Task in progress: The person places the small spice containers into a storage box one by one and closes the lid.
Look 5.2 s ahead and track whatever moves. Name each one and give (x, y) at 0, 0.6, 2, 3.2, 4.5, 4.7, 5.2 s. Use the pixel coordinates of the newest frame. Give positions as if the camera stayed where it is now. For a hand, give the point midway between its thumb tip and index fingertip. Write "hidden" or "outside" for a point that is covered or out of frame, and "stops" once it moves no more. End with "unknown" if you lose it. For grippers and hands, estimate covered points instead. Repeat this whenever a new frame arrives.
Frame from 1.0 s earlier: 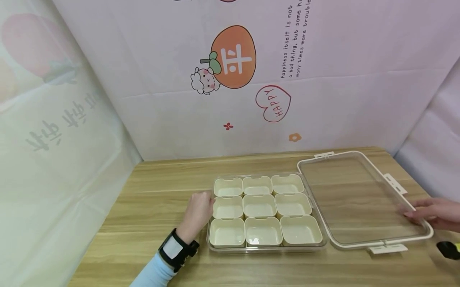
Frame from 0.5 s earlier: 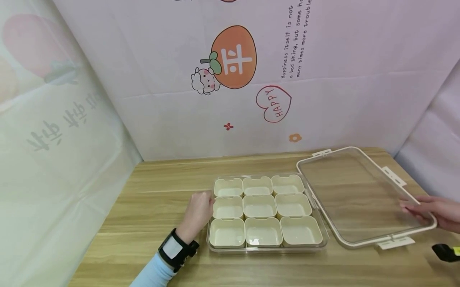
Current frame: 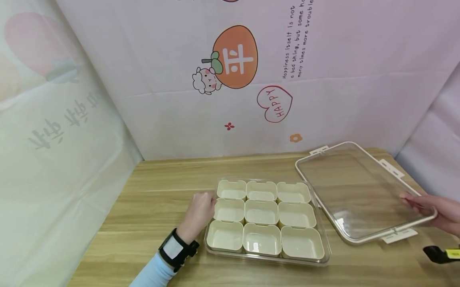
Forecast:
clear lid with cream rim and latches: (362, 191) (360, 187) (370, 180) (335, 182) (312, 186) (310, 188) (303, 192)
right hand: (411, 197) (415, 191) (432, 184) (392, 169) (360, 164) (357, 164) (346, 165)

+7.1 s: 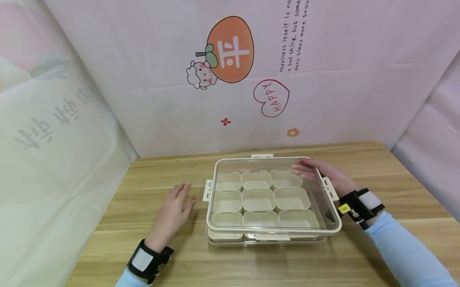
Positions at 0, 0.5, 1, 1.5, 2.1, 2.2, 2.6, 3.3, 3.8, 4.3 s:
clear lid with cream rim and latches: (270, 194) (265, 194) (263, 196) (263, 197) (262, 199) stops
left hand: (197, 192) (188, 194) (183, 195) (182, 194) (182, 194) (182, 194) (183, 195) (182, 195) (182, 195) (188, 193)
right hand: (306, 162) (302, 161) (299, 162) (297, 163) (296, 165) (296, 165) (298, 167) (304, 166) stops

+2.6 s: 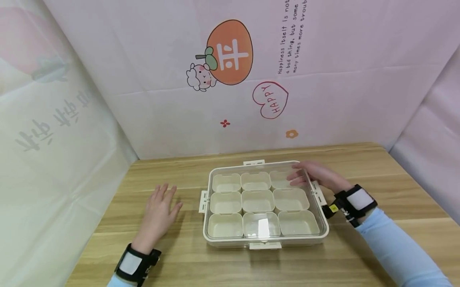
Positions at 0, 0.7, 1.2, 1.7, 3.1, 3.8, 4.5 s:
left hand: (183, 196) (182, 196) (182, 196) (187, 194) (217, 195) stops
right hand: (297, 168) (303, 167) (303, 170) (303, 170) (315, 183) (316, 186) (314, 199)

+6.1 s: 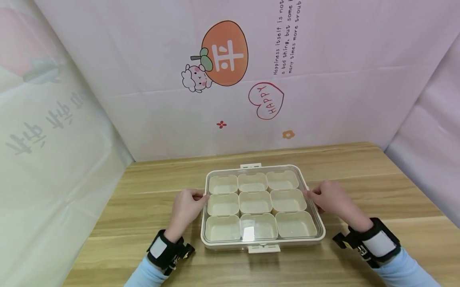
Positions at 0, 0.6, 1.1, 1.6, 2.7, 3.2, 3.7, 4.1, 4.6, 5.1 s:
left hand: (212, 196) (212, 196) (214, 200) (236, 212) (275, 235) (277, 239) (273, 236) stops
right hand: (313, 200) (310, 199) (310, 197) (298, 182) (258, 171) (254, 171) stops

